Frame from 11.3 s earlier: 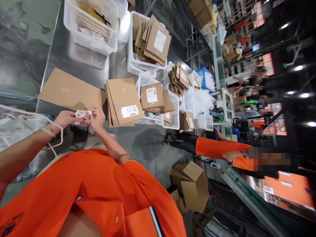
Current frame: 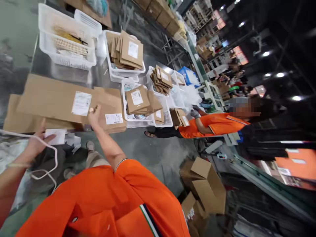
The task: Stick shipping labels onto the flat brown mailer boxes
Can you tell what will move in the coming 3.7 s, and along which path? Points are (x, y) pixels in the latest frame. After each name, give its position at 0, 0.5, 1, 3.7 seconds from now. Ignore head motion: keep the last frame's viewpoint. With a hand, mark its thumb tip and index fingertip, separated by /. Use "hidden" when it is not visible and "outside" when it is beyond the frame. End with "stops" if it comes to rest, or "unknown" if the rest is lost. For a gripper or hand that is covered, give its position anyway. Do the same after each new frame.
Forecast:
flat brown mailer box: (58, 99) (112, 109) (112, 109) hidden
bunch of white shipping labels: (55, 136) (62, 141) (62, 149) (63, 137)
white shipping label: (81, 103) (119, 118) (119, 118) hidden
left hand: (60, 134)/(47, 119) (62, 146)/(63, 130) (61, 143)/(55, 133) unknown
right hand: (90, 109)/(91, 103) (80, 138)/(82, 130) (60, 139)/(61, 135) (60, 132)/(66, 123)

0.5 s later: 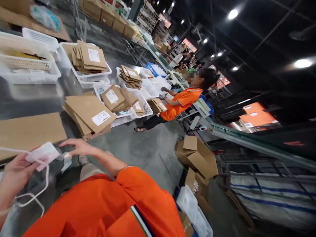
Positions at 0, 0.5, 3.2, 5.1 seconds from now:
bunch of white shipping labels: (43, 155) (47, 165) (44, 153) (41, 157)
left hand: (45, 160)/(43, 145) (43, 156)/(34, 151) unknown
right hand: (65, 148)/(65, 140) (42, 156)/(42, 152) (40, 149)/(45, 139) (56, 130)/(58, 123)

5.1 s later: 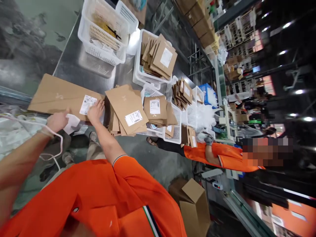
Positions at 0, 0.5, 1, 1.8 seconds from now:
flat brown mailer box: (67, 98) (72, 96) (80, 88) (132, 112)
bunch of white shipping labels: (71, 123) (69, 124) (72, 126) (77, 130)
white shipping label: (88, 105) (90, 102) (108, 105) (138, 120)
left hand: (71, 119)/(69, 112) (70, 121)/(62, 105) unknown
right hand: (92, 107)/(96, 100) (101, 107)/(106, 102) (116, 113)/(120, 107) (78, 120)/(84, 113)

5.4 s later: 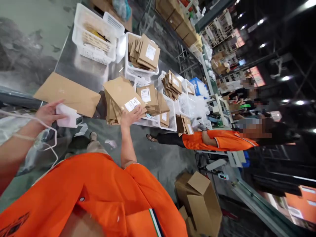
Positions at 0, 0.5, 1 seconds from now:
bunch of white shipping labels: (66, 116) (74, 127) (81, 124)
left hand: (69, 118)/(65, 100) (64, 103)/(63, 103) (84, 116)/(80, 111)
right hand: (123, 108)/(128, 106) (75, 118)/(79, 112) (86, 116)/(80, 115)

